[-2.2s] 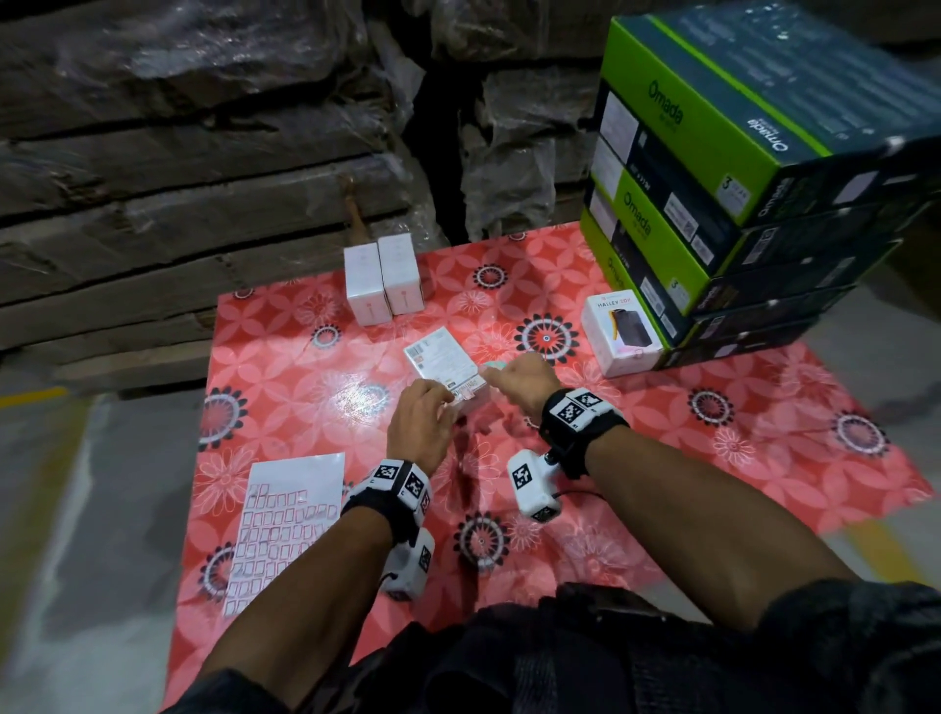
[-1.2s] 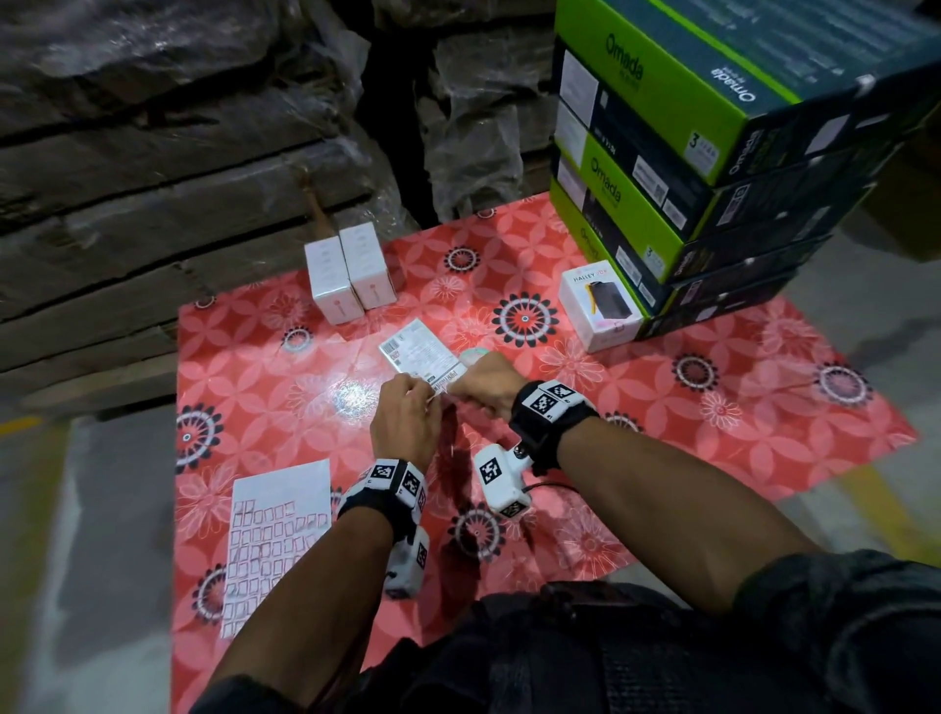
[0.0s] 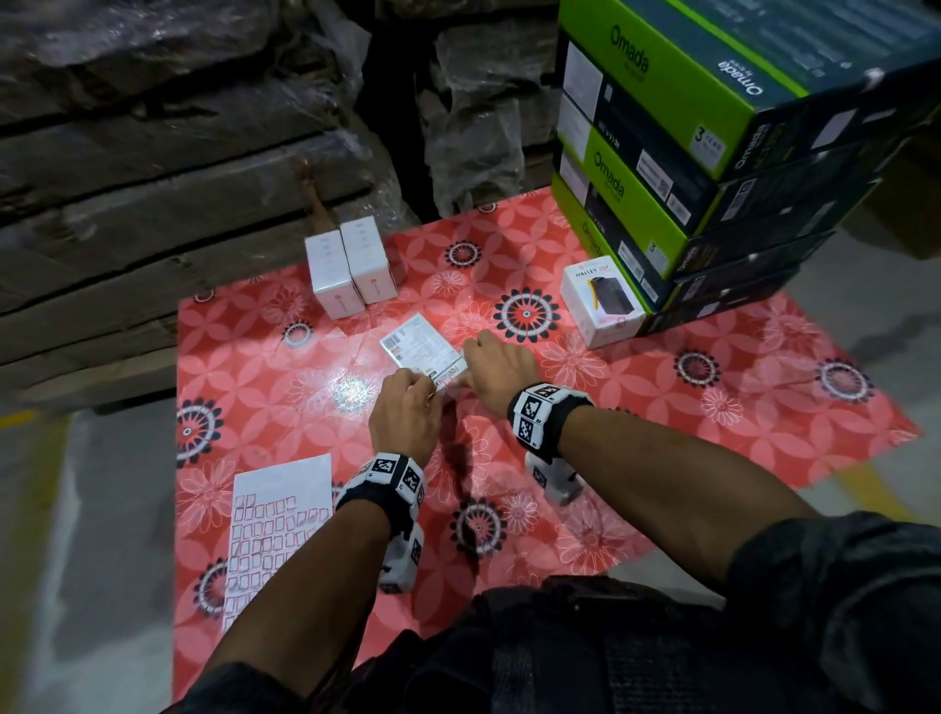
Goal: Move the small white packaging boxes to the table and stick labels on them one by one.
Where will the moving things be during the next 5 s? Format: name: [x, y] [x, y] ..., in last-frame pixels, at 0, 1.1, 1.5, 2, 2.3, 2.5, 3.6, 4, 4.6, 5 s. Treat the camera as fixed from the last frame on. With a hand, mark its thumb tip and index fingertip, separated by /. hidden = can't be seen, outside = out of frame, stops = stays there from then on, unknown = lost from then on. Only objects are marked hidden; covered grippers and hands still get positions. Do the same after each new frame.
small white packaging box: [423, 353] [424, 354] [422, 354] [420, 355] [420, 355] [420, 355] [420, 338] [460, 305] [595, 277] [610, 274]
left hand: [438, 398]/[428, 403] [439, 391]/[429, 397] [430, 384]/[425, 385] [420, 381]/[397, 367] [421, 383]/[398, 369] [422, 381]/[395, 368] [393, 338]/[398, 345] [444, 312]/[449, 311] [598, 288]/[585, 283] [604, 290]/[582, 285]
right hand: [453, 394]/[474, 355] [448, 385]/[471, 360] [461, 378]/[475, 378] [442, 383]/[455, 378] [441, 380]/[456, 378] [443, 379]/[455, 379] [427, 349]/[428, 324] [482, 332]/[479, 301] [611, 334]/[618, 288] [634, 320]/[632, 300]

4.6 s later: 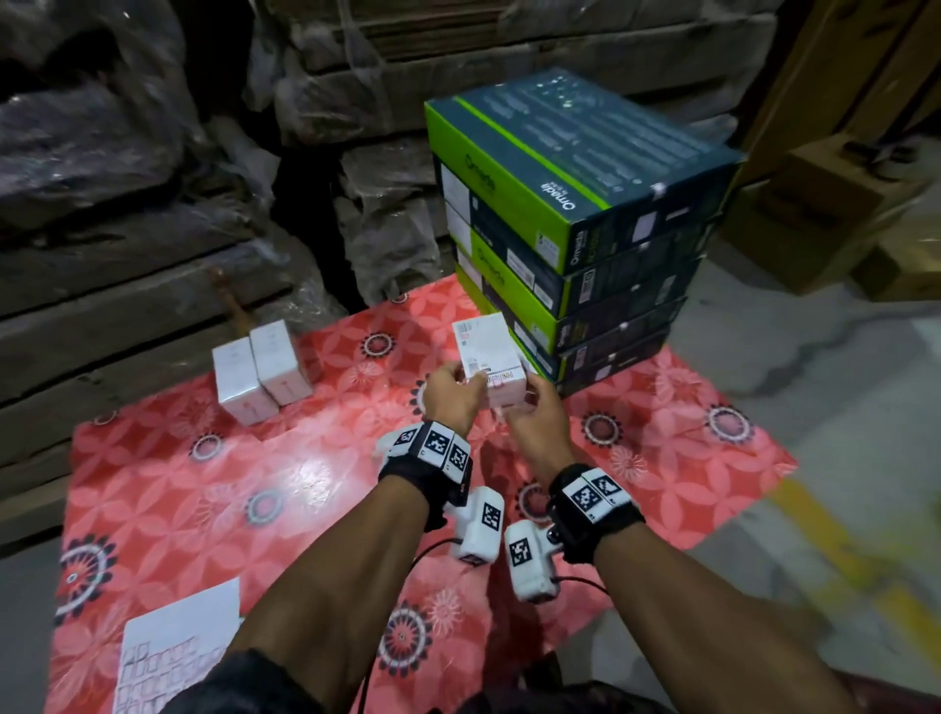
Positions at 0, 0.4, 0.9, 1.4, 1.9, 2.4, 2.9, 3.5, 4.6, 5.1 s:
small white packaging box: [490, 358] [508, 352] stops
small white packaging box: [243, 381] [243, 381] [243, 381] [243, 381] [239, 368] [218, 380] [211, 456] [207, 477] [262, 393] [299, 404]
small white packaging box: [279, 362] [279, 362] [279, 362] [279, 362] [275, 348] [281, 358] [283, 416] stops
left hand: [489, 370]/[482, 365] [502, 369]/[484, 365] [429, 401]/[422, 393] [237, 426]/[221, 409] [253, 391]/[235, 383] [224, 393]/[196, 394] [182, 480]/[186, 472] [167, 514]/[177, 491] [254, 447]/[226, 413] [258, 416]/[282, 404]
right hand: [505, 413]/[503, 370] [527, 395]/[527, 375] [489, 444]/[477, 426] [298, 400]/[305, 376] [282, 374]/[278, 352] [278, 372]/[302, 353] [284, 426]/[307, 418] [221, 502]/[205, 453] [281, 382]/[288, 370] [314, 397]/[310, 388]

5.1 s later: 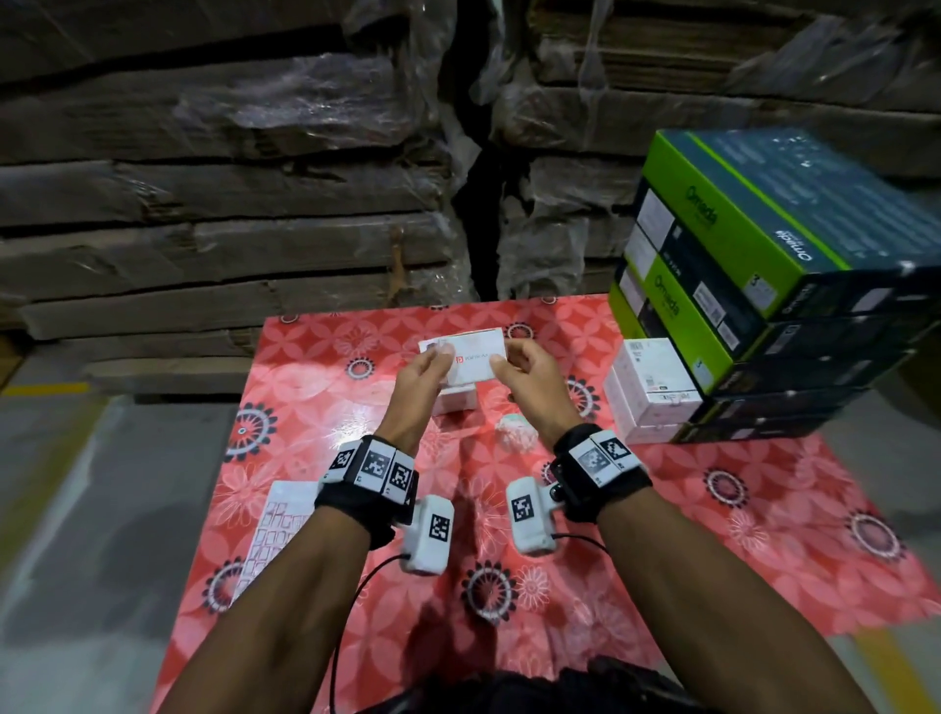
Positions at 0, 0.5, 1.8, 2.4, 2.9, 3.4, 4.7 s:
small white packaging box: [469, 358] [485, 379] [470, 429] stops
left hand: [449, 353]/[464, 351] [473, 393]/[458, 351] [441, 469]/[442, 431] [284, 524]/[293, 501] [296, 534]/[298, 510] [295, 534]/[297, 525] [328, 496]/[326, 463]
right hand: [495, 355]/[492, 347] [503, 407]/[498, 357] [480, 470]/[480, 439] [350, 493]/[345, 485] [309, 524]/[312, 520] [323, 512]/[324, 522] [374, 412]/[374, 418]

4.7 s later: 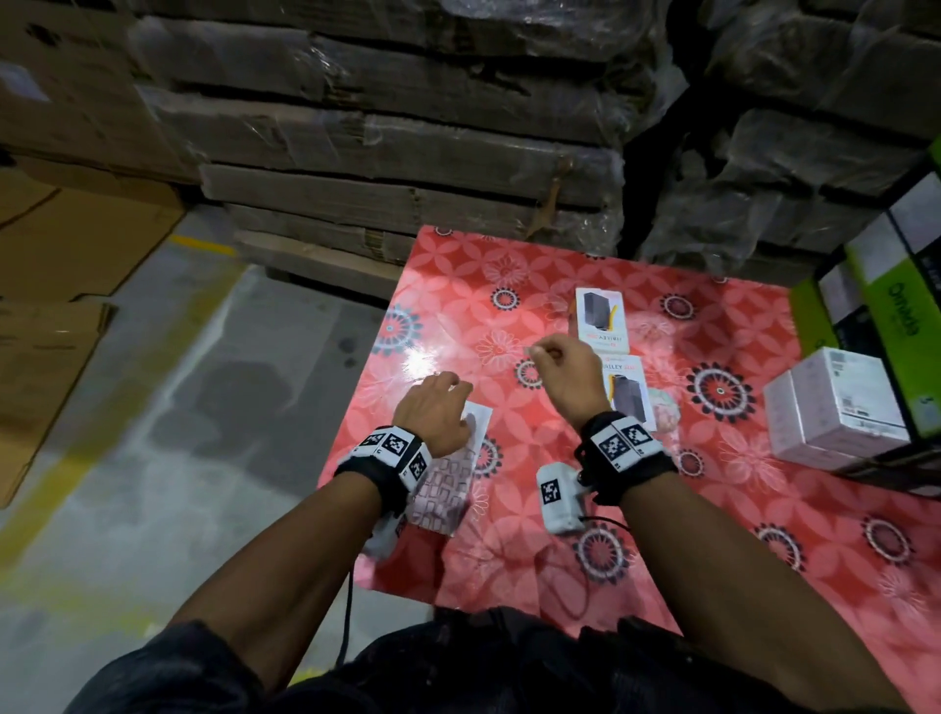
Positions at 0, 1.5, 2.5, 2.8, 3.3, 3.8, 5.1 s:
small white packaging box: [626, 393] [634, 391] [635, 389] [636, 389] [637, 393] stops
left hand: [468, 413]/[469, 382] [644, 430]/[633, 416] [643, 430]/[632, 416] [646, 432]/[631, 418] [641, 431]/[636, 406] [650, 434]/[640, 411] [633, 435]/[632, 426]
right hand: [534, 348]/[530, 353] [668, 427]/[669, 424] [661, 436]/[663, 433] [663, 437]/[664, 443] [672, 439]/[667, 447] [675, 449]/[684, 451] [669, 433]/[672, 441]

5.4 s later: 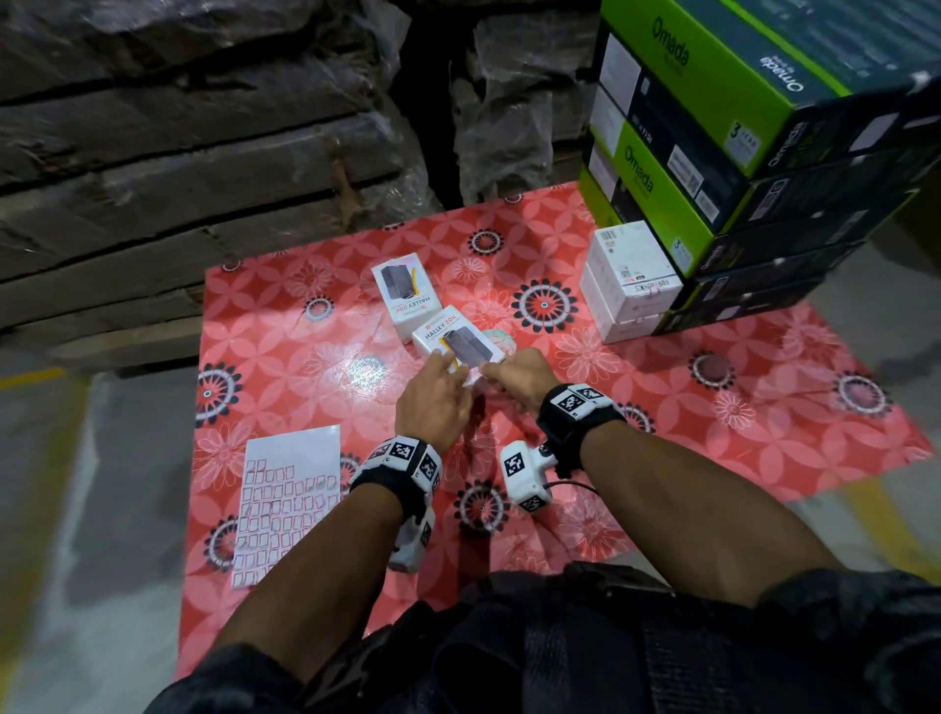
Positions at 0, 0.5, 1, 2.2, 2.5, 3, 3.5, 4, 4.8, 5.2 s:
small white packaging box: [460, 345] [459, 345] [458, 346] [459, 345] [459, 345] [460, 345] [461, 346] [460, 345] [459, 346] [467, 368]
right hand: [489, 372]/[488, 380] [490, 374]/[490, 387] [488, 385]/[489, 394] [485, 388]/[489, 394] [483, 377]/[498, 385] [475, 386]/[493, 372] [481, 380]/[504, 368] [486, 377]/[502, 366] [487, 368]/[501, 359] [516, 386]/[508, 398]

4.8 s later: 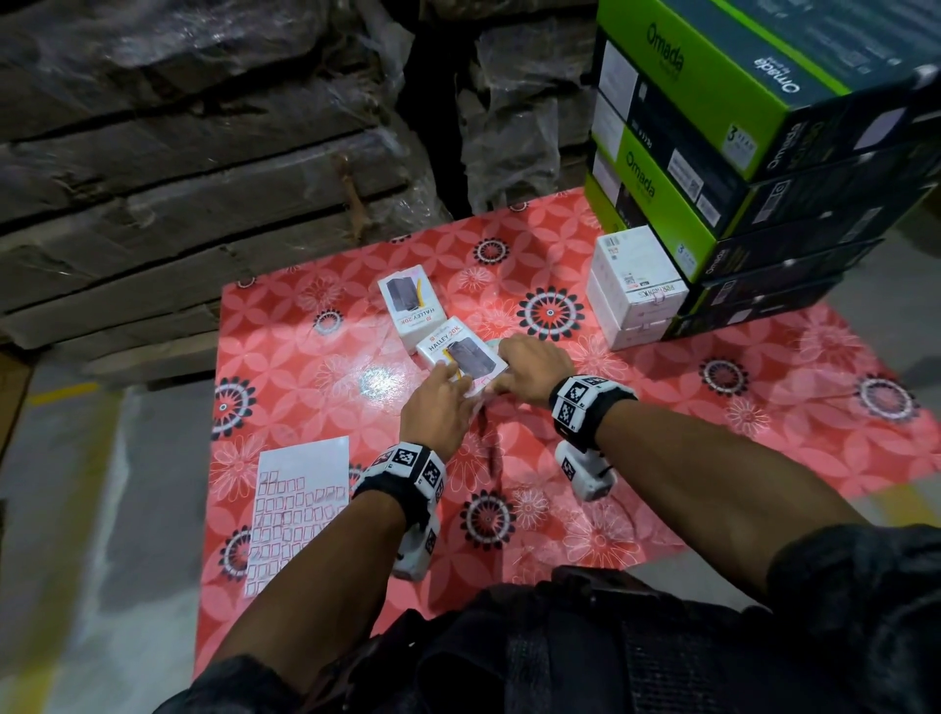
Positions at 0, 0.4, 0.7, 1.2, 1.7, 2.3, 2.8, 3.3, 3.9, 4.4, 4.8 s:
small white packaging box: [463, 356] [471, 378] [470, 379] [480, 357] [477, 313] [481, 348] stops
left hand: [477, 390]/[469, 377] [457, 394]/[463, 390] [434, 370]/[433, 358] [456, 326]/[444, 327] [471, 334]/[443, 301] [465, 395]/[467, 377] [379, 425]/[371, 406] [293, 504]/[298, 461] [316, 504]/[311, 477] stops
right hand: [491, 378]/[505, 368] [520, 395]/[512, 408] [506, 358]/[496, 359] [489, 310]/[486, 309] [498, 319]/[499, 279] [508, 373]/[508, 360] [425, 385]/[414, 375] [349, 468]/[337, 460] [329, 482]/[333, 489] [326, 472]/[333, 478] [325, 456]/[331, 462]

